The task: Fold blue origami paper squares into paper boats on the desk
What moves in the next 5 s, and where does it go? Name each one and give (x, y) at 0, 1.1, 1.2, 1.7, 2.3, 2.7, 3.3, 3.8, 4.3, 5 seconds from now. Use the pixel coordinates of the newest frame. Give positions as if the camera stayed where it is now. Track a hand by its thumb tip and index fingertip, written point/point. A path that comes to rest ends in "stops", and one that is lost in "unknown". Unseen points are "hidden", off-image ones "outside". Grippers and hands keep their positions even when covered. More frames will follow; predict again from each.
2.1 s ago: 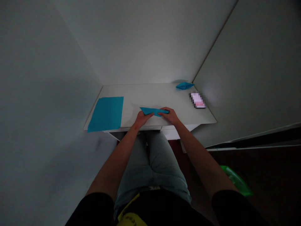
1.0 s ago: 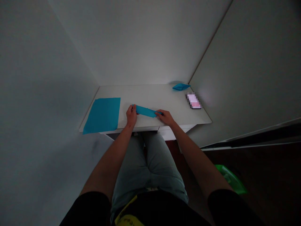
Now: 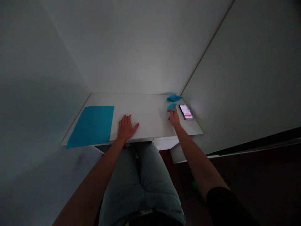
blue origami paper sheet: (93, 126) (93, 126) (93, 126) (116, 125) (137, 124) (144, 124) (141, 126) stops
left hand: (137, 124)/(131, 115) (134, 123)/(128, 115) (131, 122)/(125, 115) (131, 132)/(124, 126) (127, 123)/(134, 125) (132, 127)/(132, 127) (133, 131)/(133, 124) (135, 129)/(133, 120) (136, 130)/(134, 120) (137, 134)/(137, 124)
right hand: (169, 110)/(173, 106) (154, 120)/(153, 120) (154, 121)/(154, 120) (147, 129)/(146, 121) (149, 128)/(152, 132) (152, 124)/(154, 123) (150, 129)/(146, 124) (148, 133)/(146, 125) (150, 134)/(147, 129) (150, 127)/(147, 125)

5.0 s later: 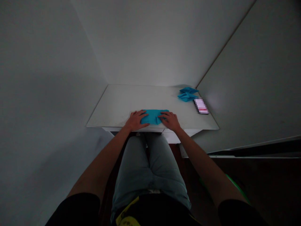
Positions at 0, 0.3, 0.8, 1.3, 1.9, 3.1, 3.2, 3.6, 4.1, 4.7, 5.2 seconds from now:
left hand: (148, 124)/(148, 114) (150, 119)/(147, 112) (152, 117)/(151, 114) (154, 121)/(152, 115) (151, 119)/(153, 115) (153, 121)/(152, 114) (154, 121)/(152, 114) (153, 120)/(152, 114) (153, 119)/(152, 115) (150, 121)/(152, 115) (148, 121)/(152, 114)

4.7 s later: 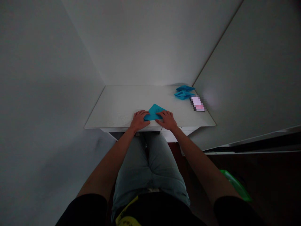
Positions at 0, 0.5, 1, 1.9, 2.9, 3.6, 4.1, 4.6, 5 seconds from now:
blue origami paper sheet: (154, 112) (154, 112) (154, 112) (154, 114) (153, 115) (155, 115) (154, 113) (154, 122) (155, 116)
left hand: (148, 121)/(150, 114) (146, 120)/(149, 113) (147, 117)/(150, 115) (145, 112)/(146, 115) (141, 111)/(142, 114) (148, 116)/(150, 112) (150, 120)/(154, 114) (146, 129)/(150, 121) (143, 114)/(143, 116)
right hand: (156, 119)/(156, 114) (157, 120)/(157, 114) (158, 119)/(157, 114) (159, 117)/(159, 111) (161, 113)/(161, 110) (163, 112)/(162, 112) (156, 118)/(155, 114) (161, 129)/(158, 120) (164, 115)/(164, 112)

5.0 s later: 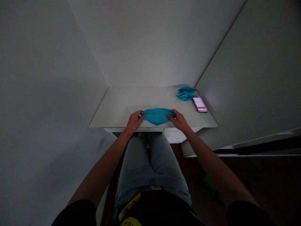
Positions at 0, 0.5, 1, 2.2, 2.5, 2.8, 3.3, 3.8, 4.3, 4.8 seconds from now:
blue origami paper sheet: (157, 116) (156, 121) (157, 125) (158, 124) (157, 124) (157, 127) (157, 110) (156, 110) stops
left hand: (146, 115)/(145, 116) (145, 121)/(146, 116) (143, 124)/(146, 122) (146, 119)/(147, 118) (146, 129)/(148, 122) (146, 128)/(148, 126) (148, 112)/(146, 112) (150, 116)/(149, 112) (148, 114)/(148, 111) (148, 112)/(148, 112)
right hand: (166, 116)/(167, 113) (165, 121)/(162, 118) (169, 125)/(165, 122) (169, 120)/(166, 119) (166, 129)/(164, 120) (164, 127)/(164, 124) (166, 111)/(167, 110) (165, 114)/(165, 111) stops

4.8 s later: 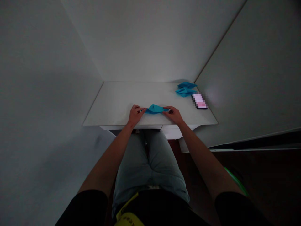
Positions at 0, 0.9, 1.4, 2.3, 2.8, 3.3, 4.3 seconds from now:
blue origami paper sheet: (155, 109) (157, 111) (154, 113) (156, 115) stops
left hand: (146, 109)/(146, 109) (149, 115)/(148, 113) (152, 116)/(148, 117) (149, 113)/(149, 114) (149, 116)/(154, 112) (151, 119)/(152, 119) (152, 116)/(152, 117)
right hand: (163, 112)/(163, 108) (164, 109)/(164, 107) (159, 117)/(156, 109) (161, 113)/(160, 111) (160, 115)/(157, 112) (161, 120)/(159, 119) (163, 110)/(162, 110)

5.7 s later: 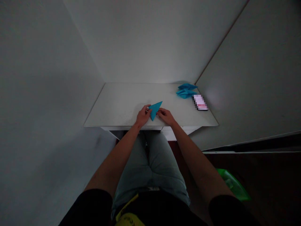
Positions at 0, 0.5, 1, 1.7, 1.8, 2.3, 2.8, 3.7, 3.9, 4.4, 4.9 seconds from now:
left hand: (151, 110)/(151, 106) (151, 110)/(151, 106) (152, 110)/(151, 107) (151, 109)/(151, 107) (151, 109)/(151, 106) (152, 110)/(151, 106) (159, 118)/(156, 110) (149, 109)/(153, 107) (152, 110)/(152, 110) stops

